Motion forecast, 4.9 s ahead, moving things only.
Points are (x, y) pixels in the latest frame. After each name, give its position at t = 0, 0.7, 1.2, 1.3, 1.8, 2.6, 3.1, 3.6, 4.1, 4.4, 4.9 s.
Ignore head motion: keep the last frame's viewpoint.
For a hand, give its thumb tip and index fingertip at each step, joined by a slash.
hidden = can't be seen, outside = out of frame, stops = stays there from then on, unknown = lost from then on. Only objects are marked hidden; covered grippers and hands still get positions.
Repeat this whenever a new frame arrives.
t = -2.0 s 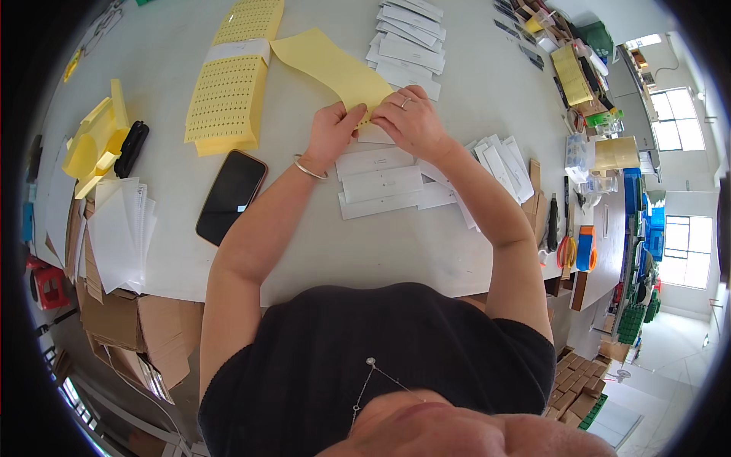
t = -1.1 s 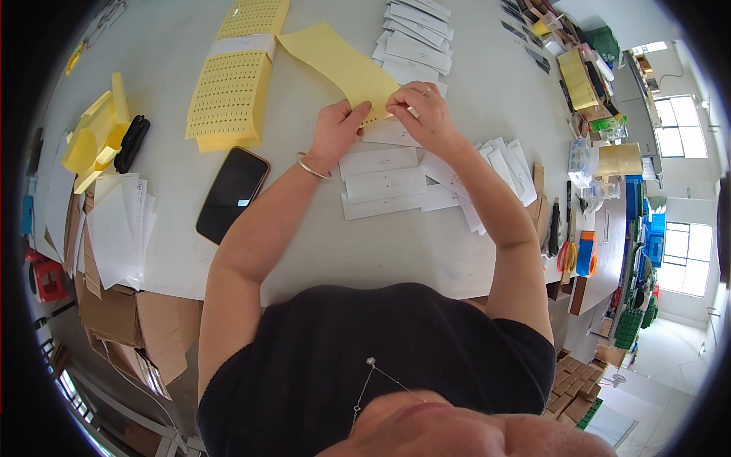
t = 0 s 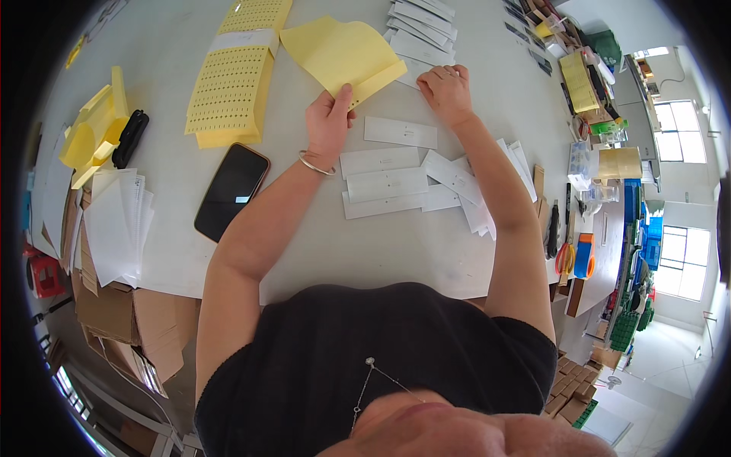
yellow sticker sheet: (343, 57) (345, 57) (346, 58) (345, 60) (360, 58) (343, 55) stops
white paper sleeve: (411, 72) (412, 118) stops
white paper sleeve: (420, 49) (420, 49) (425, 76) (423, 80) (426, 88) (426, 88) (403, 88) (396, 132) (402, 131) stops
left hand: (347, 85)/(352, 102) (340, 83)/(348, 97) (333, 82)/(343, 100) (331, 81)/(343, 100) (354, 89)/(355, 113) (332, 81)/(341, 100) (334, 80)/(343, 100) (349, 84)/(348, 110) (358, 91)/(355, 112) (346, 82)/(351, 107) (329, 78)/(342, 100)
right hand: (423, 81)/(425, 82) (424, 122)/(418, 105) (406, 94)/(400, 71) (409, 104)/(399, 83) (373, 125)/(374, 117) (424, 81)/(426, 82) (418, 96)/(412, 84) (409, 128)/(405, 116) (371, 115)/(373, 110) (411, 84)/(410, 81) (419, 86)/(419, 84)

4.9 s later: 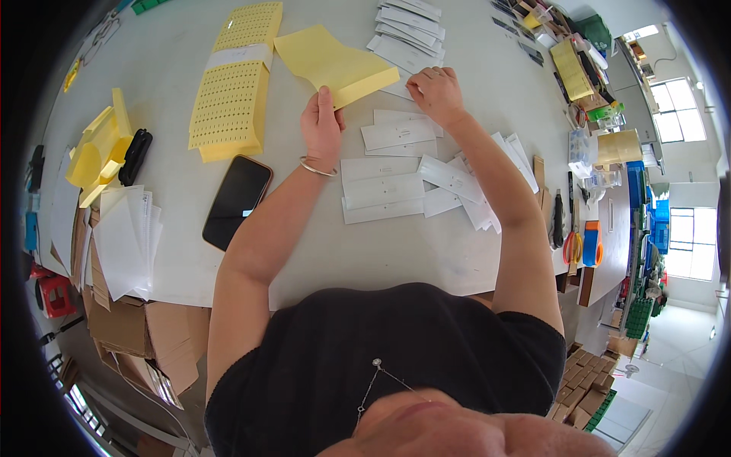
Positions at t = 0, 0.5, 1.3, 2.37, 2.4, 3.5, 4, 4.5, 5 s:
yellow sticker sheet: (336, 64) (336, 63) (332, 60) (332, 64) (332, 63) (339, 69) (388, 104) (401, 105) (408, 121)
white paper sleeve: (399, 86) (402, 91) hidden (397, 131) (397, 131) hidden hidden hidden hidden
white paper sleeve: hidden hidden (395, 73) (388, 54) (388, 53) (389, 126) hidden hidden hidden
left hand: (323, 87)/(337, 107) (323, 86)/(338, 108) (350, 92)/(353, 113) (311, 87)/(329, 106) (312, 87)/(329, 106) (317, 90)/(333, 110) (356, 100)/(332, 76) (373, 106)/(376, 83) (367, 115)/(370, 104)
right hand: (412, 88)/(412, 86) (415, 101)/(414, 87) (361, 116)/(363, 111) (401, 69)/(404, 70) (399, 70)/(402, 71) (395, 105)/(391, 72) (424, 95)/(437, 58) (424, 113)/(430, 81) (438, 123)/(439, 109)

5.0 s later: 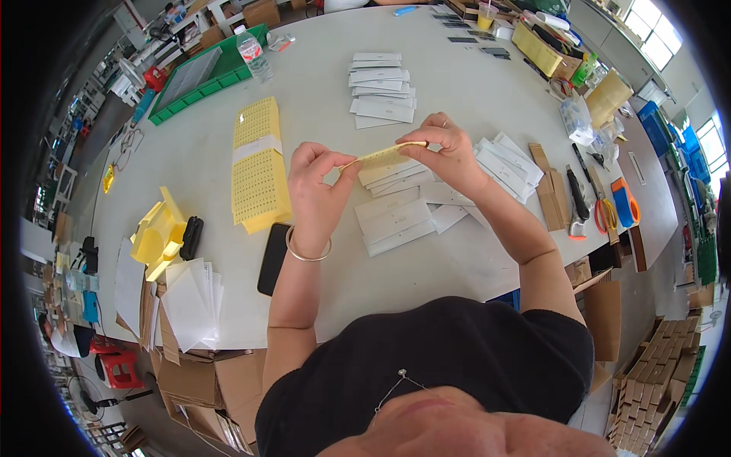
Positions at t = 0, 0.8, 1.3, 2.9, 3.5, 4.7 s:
yellow sticker sheet: (380, 159) (408, 227) (396, 231) (393, 234) (393, 233) (397, 227)
white paper sleeve: (383, 110) (383, 110) (374, 116) (378, 142) hidden (416, 176)
left hand: (349, 165)/(346, 157) (379, 166)/(371, 167) (374, 173)/(370, 177) (372, 172)/(369, 176) stops
right hand: (405, 151)/(400, 140) (392, 161)/(393, 164) (389, 130)/(383, 111) (396, 150)/(389, 130) (390, 163)/(388, 159) (398, 155)/(393, 151)

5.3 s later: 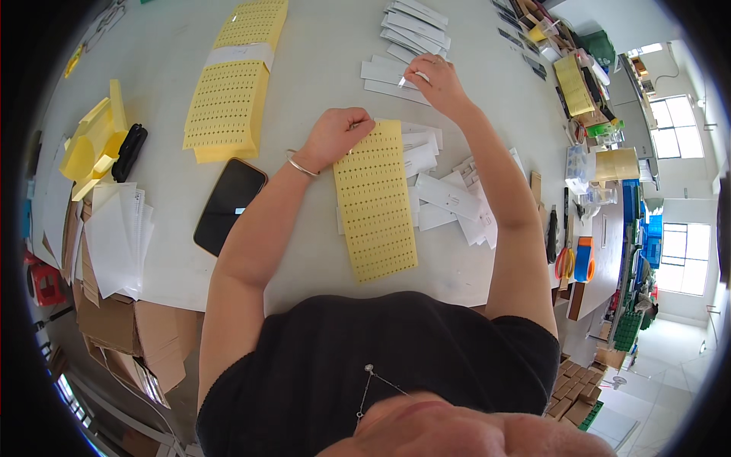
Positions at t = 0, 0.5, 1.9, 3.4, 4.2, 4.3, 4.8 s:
yellow sticker sheet: (376, 202) (374, 202) (376, 203) (377, 201) (377, 187) (375, 194) (348, 202)
white paper sleeve: (386, 73) (389, 72) (424, 156) hidden hidden hidden hidden
white paper sleeve: (393, 90) (393, 90) (393, 85) (421, 141) hidden hidden hidden
white paper sleeve: hidden hidden (394, 66) (396, 68) (419, 138) stops
left hand: (370, 125)/(366, 129) (371, 124)/(367, 129) (368, 124)/(364, 129) (366, 124)/(360, 128) (347, 110)/(345, 118) (352, 114)/(353, 119) (345, 124)/(355, 123)
right hand: (409, 78)/(408, 78) (402, 90)/(404, 64) (407, 99)/(409, 90) (408, 68)/(409, 67) (401, 116)/(397, 104) (412, 77)/(414, 70) (396, 37)/(416, 27)

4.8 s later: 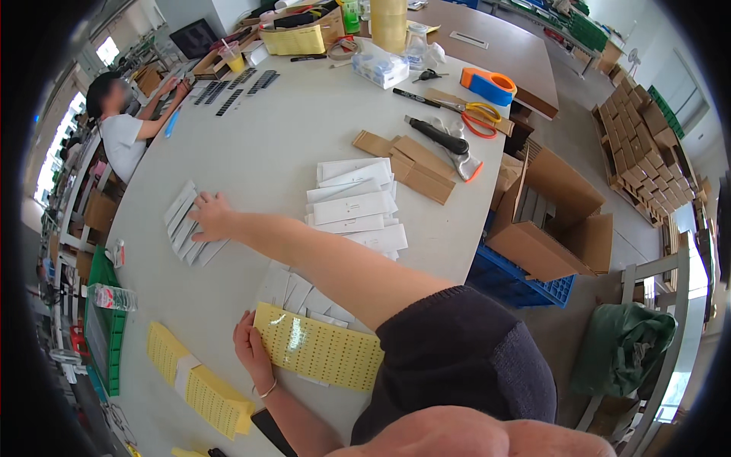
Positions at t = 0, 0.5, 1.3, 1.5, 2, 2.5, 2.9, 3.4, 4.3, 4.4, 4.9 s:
yellow sticker sheet: (319, 348) (320, 351) (322, 348) (322, 345) (325, 336) (325, 338) (324, 339) (322, 332) (315, 330) (310, 327) (318, 333)
pile of white paper sleeves: (194, 224) (194, 226) (197, 238) (197, 241) (192, 266) (173, 306) stops
left hand: (253, 329)/(255, 319) (252, 330)/(256, 327) (253, 328)/(256, 320) (252, 327)/(254, 319) (261, 320)/(264, 319) (259, 319)/(261, 311) (257, 319)/(258, 310) (260, 316)/(262, 317) (252, 324)/(258, 325) stops
right hand: (196, 241)/(192, 215) (197, 242)/(195, 218) (207, 262)/(199, 243) (210, 266)/(201, 248) (235, 264)/(213, 247) (266, 308)/(256, 309) (261, 312)/(259, 313) (219, 266)/(212, 263) (265, 288)/(260, 284) (250, 288)/(248, 286) (256, 318)/(251, 319)

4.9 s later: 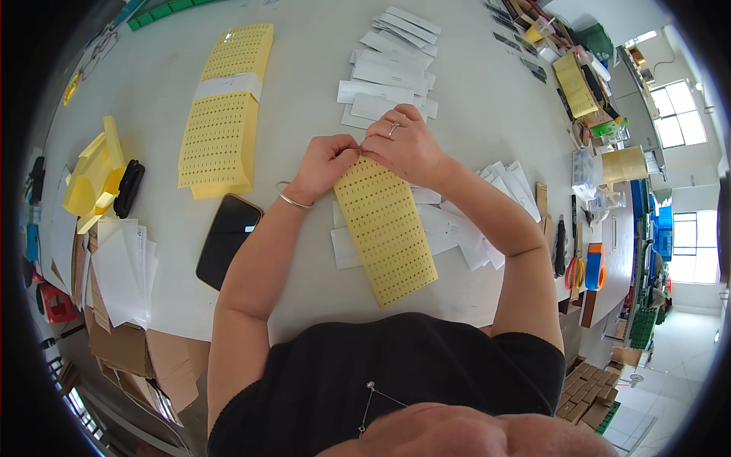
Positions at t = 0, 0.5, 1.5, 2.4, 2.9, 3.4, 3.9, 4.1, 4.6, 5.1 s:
white paper sleeve: (375, 107) (379, 109) (427, 181) (427, 181) hidden hidden hidden hidden hidden hidden
white paper sleeve: (356, 119) (356, 119) (356, 119) (371, 117) (381, 135) stops
left hand: (354, 152)/(353, 158) (357, 155)/(352, 161) (359, 152)/(356, 151) (361, 153)/(355, 156) (363, 145)/(356, 148) (358, 141)/(354, 145) (364, 145)/(354, 149) (366, 144)/(354, 150) (356, 133)/(349, 139) (356, 132)/(347, 141)
right hand: (370, 154)/(369, 149) (399, 109)/(401, 110) (397, 136)/(391, 131) (389, 118)/(390, 112) (387, 134)/(380, 127) (385, 109)/(388, 107) (379, 107)/(378, 85) (383, 102)/(385, 92) (372, 138)/(371, 132) (401, 94)/(402, 96)

